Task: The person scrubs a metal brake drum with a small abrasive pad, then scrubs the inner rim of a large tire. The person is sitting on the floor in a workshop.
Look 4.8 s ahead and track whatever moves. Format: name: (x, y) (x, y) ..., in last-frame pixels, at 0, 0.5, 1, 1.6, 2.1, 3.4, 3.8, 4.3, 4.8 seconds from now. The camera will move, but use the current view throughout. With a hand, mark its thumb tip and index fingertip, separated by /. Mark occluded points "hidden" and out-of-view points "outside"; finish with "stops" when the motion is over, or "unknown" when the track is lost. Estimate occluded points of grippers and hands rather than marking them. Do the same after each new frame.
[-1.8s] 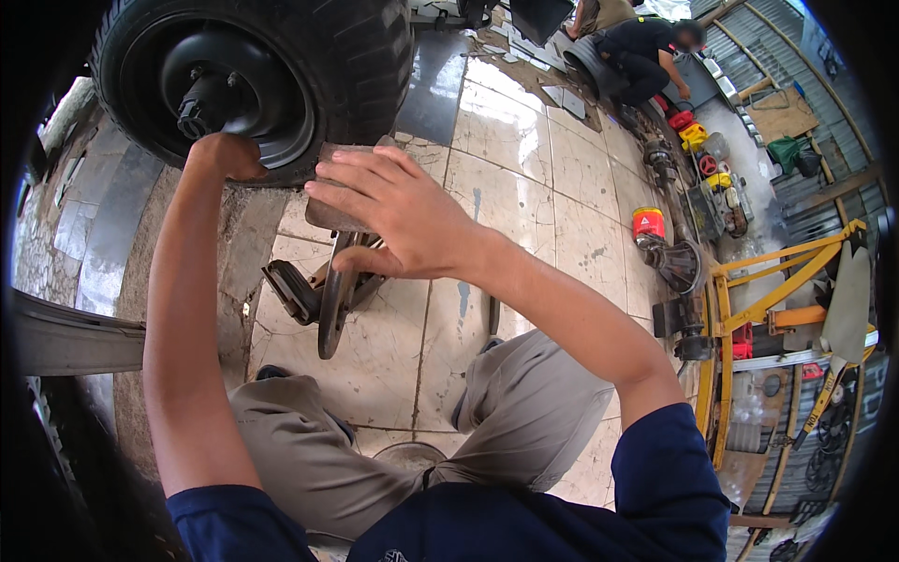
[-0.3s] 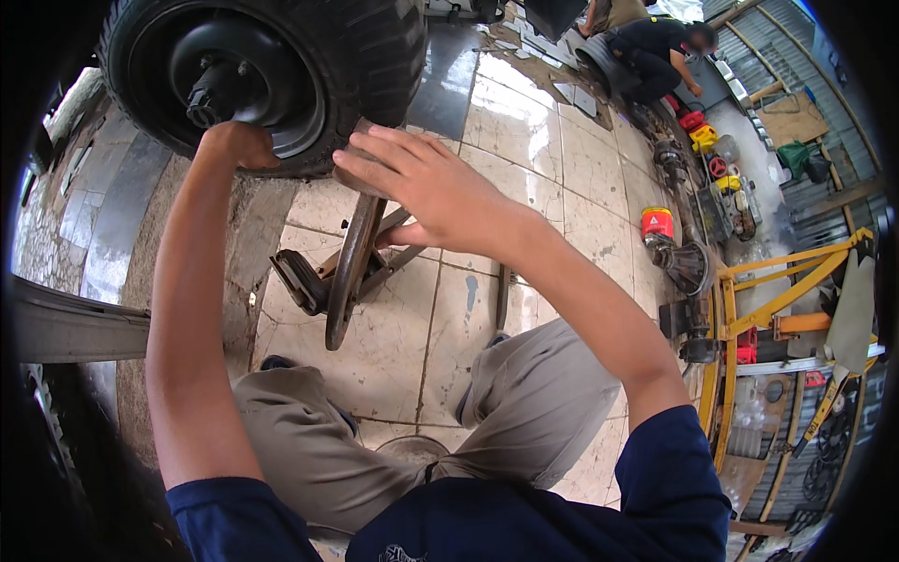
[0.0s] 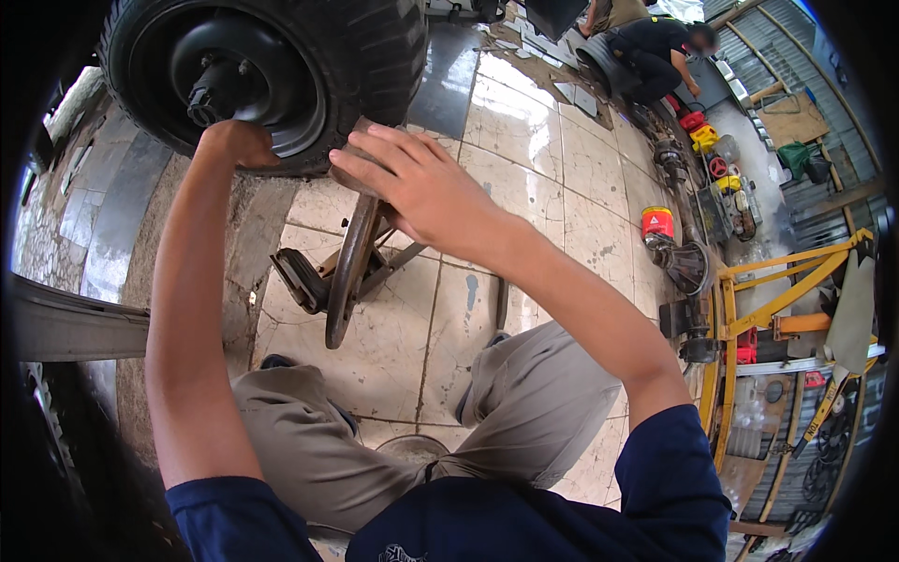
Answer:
brown abrasive pad: (365, 162) (363, 172) (358, 184) (355, 187) (357, 192) (360, 179) (366, 182) stops
right hand: (390, 205)/(336, 162) (392, 194)/(330, 182) (379, 198)/(329, 196) (372, 205)/(323, 199) (387, 202)/(327, 190) (379, 177)/(346, 153) (370, 180)/(337, 160) (350, 207)/(331, 174) (337, 228)/(336, 176)

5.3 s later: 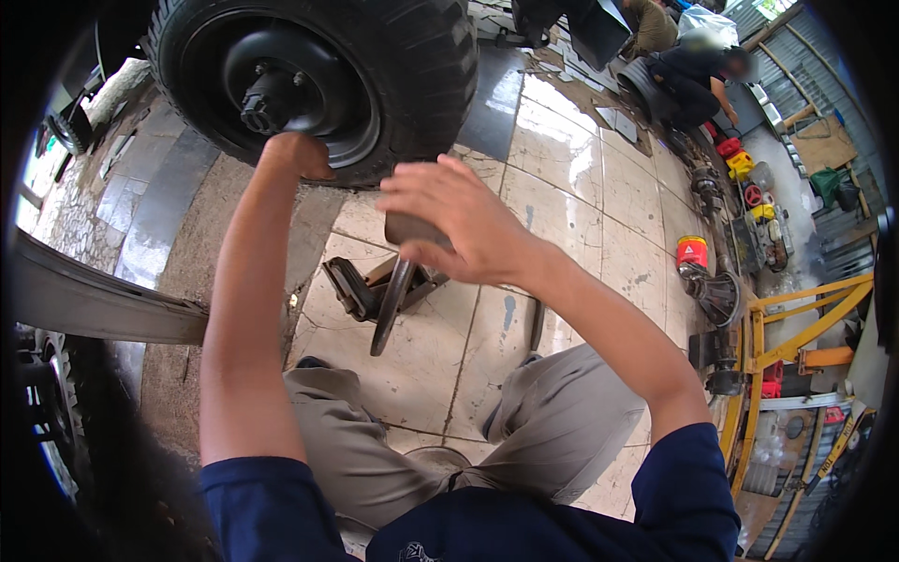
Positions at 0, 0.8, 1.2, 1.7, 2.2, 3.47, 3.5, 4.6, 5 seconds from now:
brown abrasive pad: (416, 222) (415, 212) (427, 213) (428, 210) (425, 212) (411, 204) (410, 207) (420, 232) (421, 211)
left hand: (327, 178)/(311, 169) (365, 90)/(353, 89) (377, 85)/(368, 85) (382, 81)/(370, 87) (370, 72)/(365, 76) (361, 64)/(341, 65) (367, 63)/(346, 64) (389, 70)/(366, 79) (377, 71)/(358, 78)
right hand: (396, 256)/(389, 199) (391, 259)/(384, 194) (410, 259)/(398, 192) (409, 253)/(402, 187) (404, 258)/(396, 190) (393, 242)/(388, 178) (395, 250)/(388, 184) (402, 271)/(383, 205) (398, 258)/(387, 193)

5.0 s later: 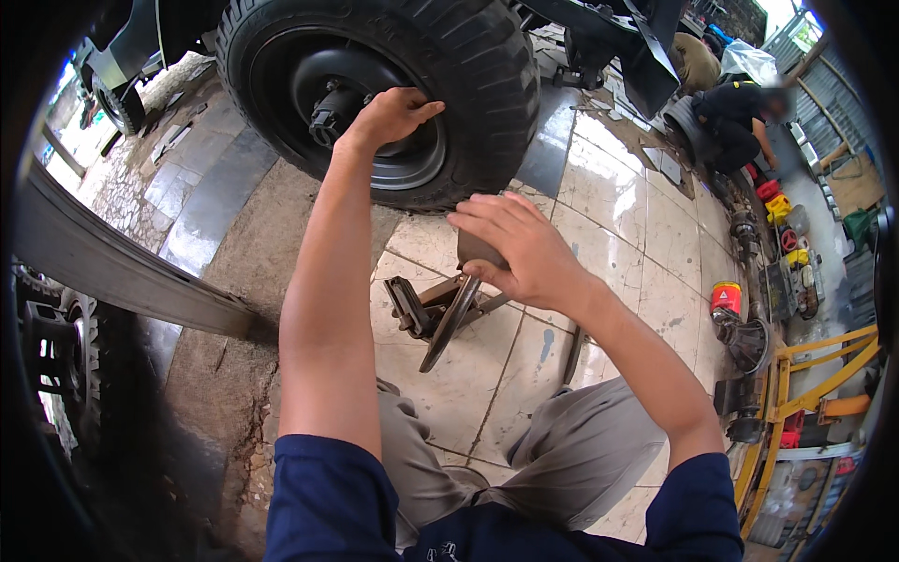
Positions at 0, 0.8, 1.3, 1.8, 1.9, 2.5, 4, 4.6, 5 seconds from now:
brown abrasive pad: (482, 244) (482, 249) (492, 250) (484, 249) (480, 251) (467, 257) (474, 256) (478, 229) (472, 233)
left hand: (442, 105)/(423, 108) (437, 107)/(423, 113) (448, 108)/(441, 112) (440, 73)/(422, 84) (430, 57)/(412, 66) (405, 24)/outside (442, 11)/outside (426, 5)/outside (428, 35)/outside
right hand: (457, 285)/(451, 225) (458, 287)/(452, 225) (472, 284)/(462, 223) (479, 300)/(456, 224) (482, 299)/(452, 227) (492, 279)/(448, 241) (503, 286)/(458, 243) (494, 262)/(459, 227) (502, 268)/(453, 228)

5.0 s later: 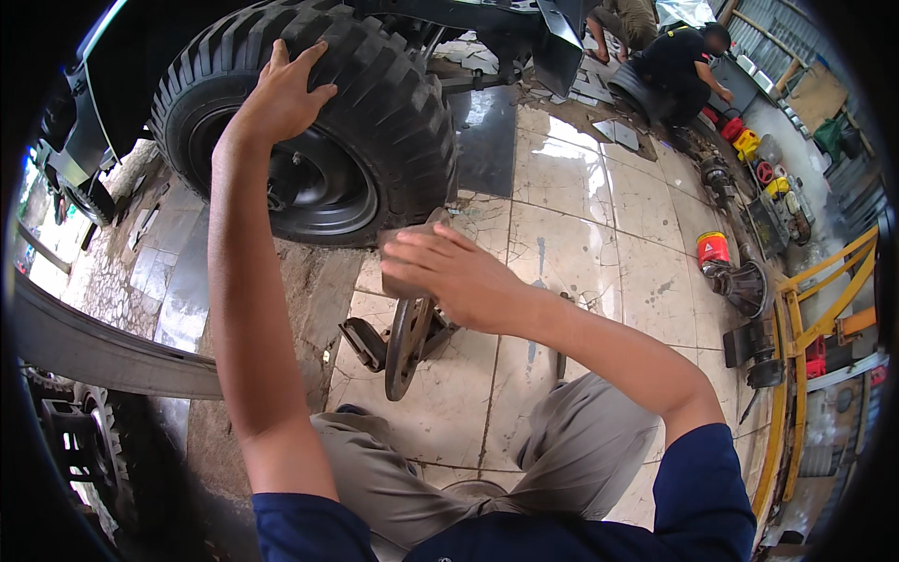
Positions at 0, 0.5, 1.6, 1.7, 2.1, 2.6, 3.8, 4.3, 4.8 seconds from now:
brown abrasive pad: (409, 261) (422, 239) (409, 273) (428, 243) (423, 248) (410, 264) (406, 280) (418, 250) (417, 263)
left hand: (326, 84)/(323, 39) (338, 91)/(329, 38) (334, 89)/(322, 40) (345, 88)/(328, 40) (344, 91)/(319, 38) (345, 90)/(317, 38) (344, 77)/(323, 37) (331, 61)/(312, 40) (330, 59)/(314, 39)
right hand: (448, 286)/(388, 262) (449, 273)/(396, 247) (451, 283)/(393, 264) (458, 273)/(404, 250) (468, 274)/(401, 252) (450, 285)/(392, 262) (444, 304)/(388, 281) (448, 283)/(398, 252) (454, 291)/(402, 257)

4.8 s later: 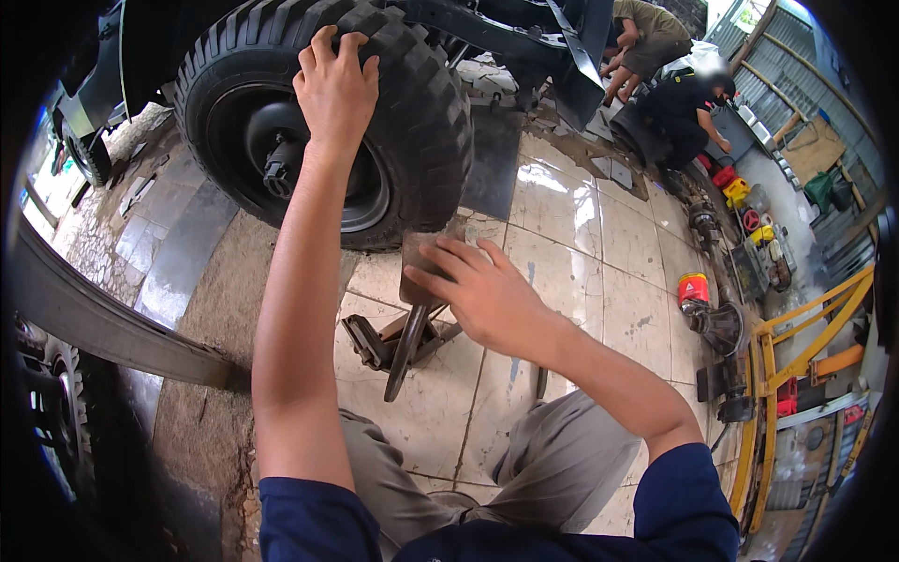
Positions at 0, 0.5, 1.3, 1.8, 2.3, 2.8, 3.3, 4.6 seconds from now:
brown abrasive pad: (427, 268) (424, 271) (429, 254) (424, 262) (428, 249) (419, 261) (427, 244) (426, 255)
left hand: (371, 58)/(360, 35) (366, 62)/(358, 32) (367, 66)/(355, 31) (370, 68)/(359, 32) (383, 83)/(363, 34) (378, 82)/(366, 35) (364, 84)/(358, 34) (399, 82)/(377, 34)
right hand: (458, 299)/(414, 261) (455, 295)/(418, 258) (428, 298)/(414, 259) (427, 300)/(411, 270) (425, 284)/(408, 258) (425, 295)/(404, 269) (428, 279)/(417, 253) (423, 298)/(408, 275)

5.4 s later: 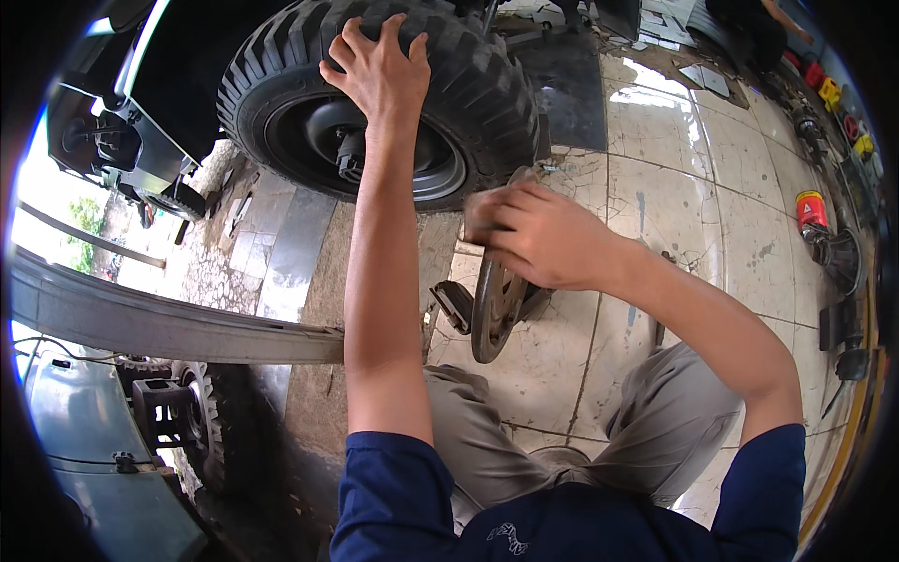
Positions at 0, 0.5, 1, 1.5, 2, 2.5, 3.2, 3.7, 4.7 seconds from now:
brown abrasive pad: (489, 218) (482, 226) (500, 195) (487, 220) (485, 219) (484, 225) (488, 223) (497, 208) (481, 236)
left hand: (424, 37)/(399, 16) (425, 34)/(397, 18) (424, 38)/(396, 19) (420, 45)/(394, 23) (385, 37)/(360, 21) (387, 32)/(358, 23) (391, 27)/(362, 19) (376, 67)/(355, 45) (375, 56)/(326, 37)
right hand: (494, 253)/(482, 233) (491, 261)/(474, 241) (500, 238)/(486, 217) (493, 253)/(480, 232) (498, 258)/(476, 235) (496, 267)/(477, 242) (499, 268)/(476, 240) (499, 251)/(482, 222) (496, 274)/(474, 251)

